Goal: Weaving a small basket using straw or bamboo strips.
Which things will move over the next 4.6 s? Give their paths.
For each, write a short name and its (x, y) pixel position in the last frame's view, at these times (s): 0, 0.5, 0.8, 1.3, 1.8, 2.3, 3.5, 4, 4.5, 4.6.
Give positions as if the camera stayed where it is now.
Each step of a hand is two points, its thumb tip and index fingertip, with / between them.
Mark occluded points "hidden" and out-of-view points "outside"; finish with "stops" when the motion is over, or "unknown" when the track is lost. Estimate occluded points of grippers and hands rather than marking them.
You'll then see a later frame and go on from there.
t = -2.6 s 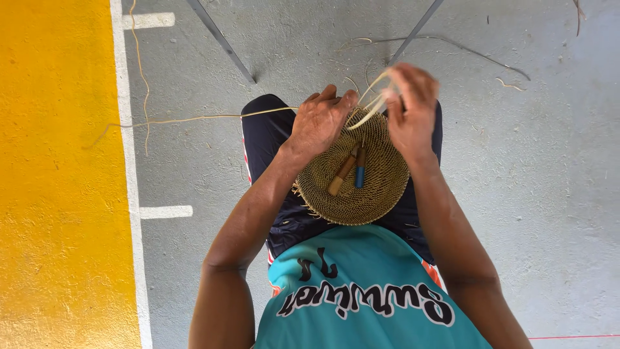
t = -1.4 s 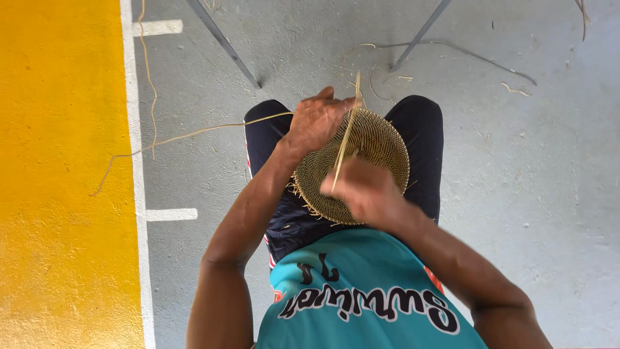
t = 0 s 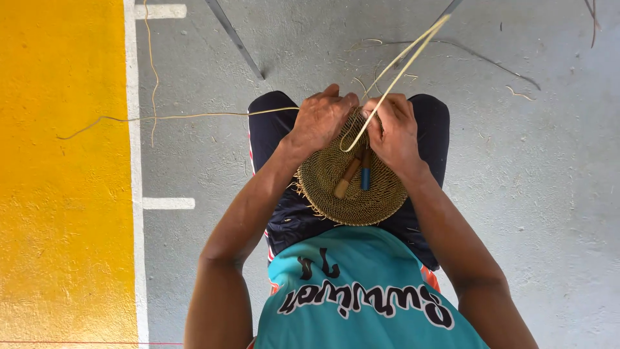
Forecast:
flat pale weaving strip: (405, 66) (415, 52) (404, 32) (359, 27) (348, 159) (369, 120) (371, 126) (371, 120) (379, 76) (383, 79)
long thin rattan strand: (184, 116) (183, 134) (158, 137) (210, 125) (166, 138) (190, 132) (178, 137) (193, 130) (173, 135) (173, 136)
left hand: (350, 110)/(351, 106) (348, 110)/(349, 107) (351, 110)/(361, 98) (349, 108)/(358, 98) (350, 123)/(359, 108) (348, 112)/(358, 95) (351, 111)/(354, 99) (351, 111)/(352, 102) (347, 112)/(346, 107) (346, 112)/(345, 108)
right hand: (366, 115)/(367, 110) (364, 109)/(366, 108) (362, 94)/(365, 92) (357, 115)/(362, 108) (334, 122)/(328, 117) (362, 96)/(363, 93) (362, 104)/(361, 103) (360, 106)/(359, 107) (369, 121)/(369, 112) (359, 126)/(358, 114)

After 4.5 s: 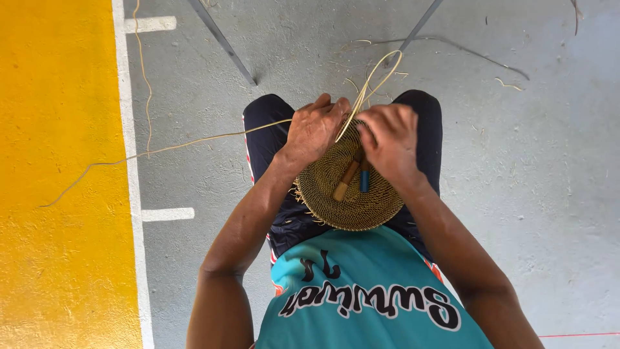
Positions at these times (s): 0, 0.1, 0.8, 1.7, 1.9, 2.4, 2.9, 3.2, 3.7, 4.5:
flat pale weaving strip: (372, 78) (375, 81) (398, 157) (373, 119) (369, 87) (358, 152) (413, 231) (465, 167) (403, 52) (335, 55)
long thin rattan strand: (170, 148) (170, 149) (172, 146) (177, 154) (173, 155) (183, 157) (191, 119) (201, 128) (161, 146) (178, 156)
left hand: (341, 115)/(340, 110) (341, 115)/(340, 111) (345, 114)/(343, 111) (340, 112)/(352, 100) (337, 116)/(348, 105) (343, 122)/(355, 111) (356, 130)/(366, 112) (352, 126)/(353, 116) (350, 117)/(350, 113) (346, 111)/(351, 99)
right hand: (364, 124)/(363, 115) (354, 129)/(352, 117) (357, 113)/(359, 111) (345, 160)/(337, 155) (333, 168)/(331, 149) (333, 192)/(330, 189) (372, 130)/(377, 119) (369, 132)/(374, 121) (369, 110)/(372, 109) (352, 119)/(357, 116)

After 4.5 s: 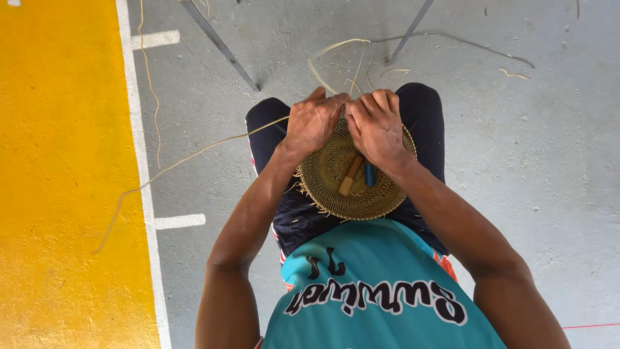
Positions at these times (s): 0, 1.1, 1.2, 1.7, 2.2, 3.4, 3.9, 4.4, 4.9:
flat pale weaving strip: (325, 53) (378, 143) (371, 134) (405, 166) (405, 167) (381, 103) (381, 106) (389, 83) (315, 84)
long thin rattan strand: (179, 162) (140, 164) (137, 153) (208, 167) (167, 156) (198, 166) (169, 155) (172, 173) (185, 163)
left hand: (341, 108)/(344, 96) (340, 125)/(348, 118) (343, 129)/(357, 115) (336, 122)/(342, 111) (339, 122)/(343, 112) (340, 121)/(339, 114) (342, 122)/(339, 118) (335, 125)/(345, 107) (333, 120)/(344, 106)
right hand: (346, 115)/(351, 112) (318, 82)/(311, 70) (325, 88)/(321, 85) (355, 99)/(357, 93) (355, 102)/(357, 95) (371, 112)/(373, 101) (356, 111)/(358, 108) (354, 125)/(351, 118) (329, 173)/(325, 152)

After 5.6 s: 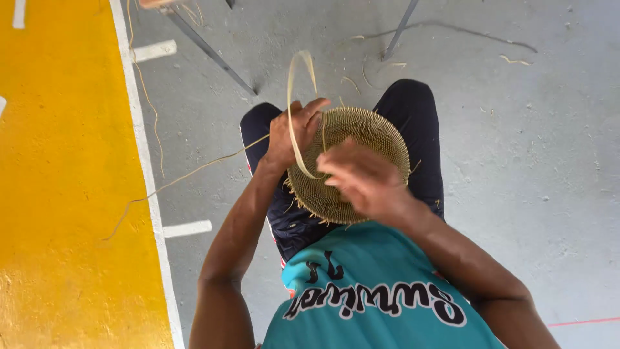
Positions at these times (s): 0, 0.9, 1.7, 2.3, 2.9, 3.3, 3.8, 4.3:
small woven basket: (349, 165) (344, 121) (349, 107) (347, 97) (347, 97) (348, 101) (342, 104) (323, 106)
flat pale weaving strip: (291, 97) (275, 36) (302, 27) (302, 23) (302, 18) (303, 17) (296, 13) (289, 15)
long thin rattan strand: (179, 179) (183, 196) (141, 137) (130, 119) (210, 84) (129, 134) (133, 143) (205, 153)
left hand: (319, 113)/(323, 100) (305, 89)/(310, 84) (300, 78)/(307, 71) (302, 68)/(295, 59) (300, 72)/(292, 56) (292, 66)/(291, 55) (294, 61)/(297, 57) (298, 73)/(304, 69)
right hand: (336, 177)/(334, 167) (426, 122)/(411, 100) (417, 119)/(400, 99) (413, 124)/(396, 99) (413, 124)/(395, 99) (414, 118)/(396, 99) (416, 118)/(394, 105) (433, 134)/(405, 103)

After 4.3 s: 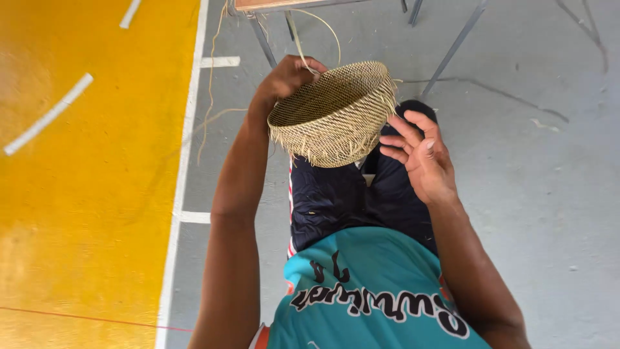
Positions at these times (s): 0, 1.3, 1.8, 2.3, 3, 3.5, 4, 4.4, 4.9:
small woven basket: (332, 113) (353, 161) (363, 154) (364, 152) (366, 152) (368, 156) (372, 154) (376, 151) (378, 151)
flat pale weaving strip: (325, 23) (423, 67) (482, 93) (483, 96) (515, 99) (521, 118) (512, 120) (512, 133) (529, 125)
long thin rattan strand: (208, 120) (186, 64) (202, 107) (176, 109) (174, 120) (175, 117) (186, 130) (193, 151) (224, 173)
left hand: (318, 76)/(325, 75) (365, 109)/(370, 96) (359, 112)/(345, 108) (358, 112)/(350, 107) (355, 121)/(342, 116) (343, 120)/(327, 118) (341, 125)/(328, 126) (338, 125)/(327, 122) (337, 135)/(329, 128)
right hand: (429, 139)/(408, 113) (415, 138)/(417, 129) (387, 117)/(393, 110) (375, 114)/(383, 105) (368, 120)/(377, 112) (369, 119)/(377, 114) (363, 116)/(374, 112) (358, 118)/(373, 112) (349, 116)/(362, 112)

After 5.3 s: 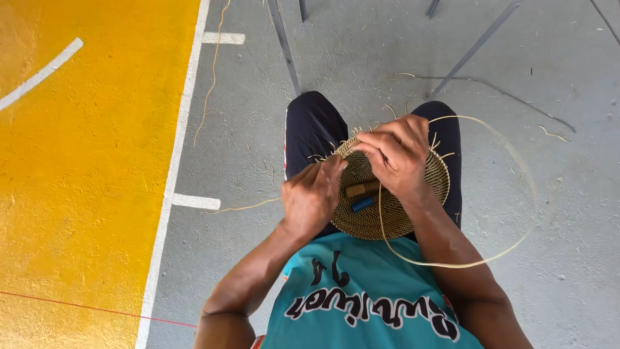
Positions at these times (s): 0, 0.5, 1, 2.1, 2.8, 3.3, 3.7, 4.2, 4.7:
flat pale weaving strip: (533, 194) (568, 185) (473, 174) (446, 162) (450, 201) (457, 149) (461, 167) (478, 176) (412, 143)
long thin rattan strand: (247, 207) (248, 213) (257, 253) (224, 242) (238, 226) (213, 212) (240, 222) (252, 245) (319, 197)
left hand: (344, 164)/(335, 155) (339, 172)/(334, 153) (332, 207)/(332, 192) (315, 208)/(308, 198) (320, 217)/(320, 205) (321, 216)/(319, 207) (318, 216)/(318, 212) (321, 216)/(325, 220) (314, 206)/(317, 213)
right hand: (351, 144)/(361, 135) (356, 141)/(365, 132) (347, 185)/(341, 169) (358, 159)/(346, 152) (357, 167)/(341, 163) (353, 170)/(337, 165) (352, 169)/(336, 163) (356, 159)/(340, 152) (338, 178)/(324, 166)

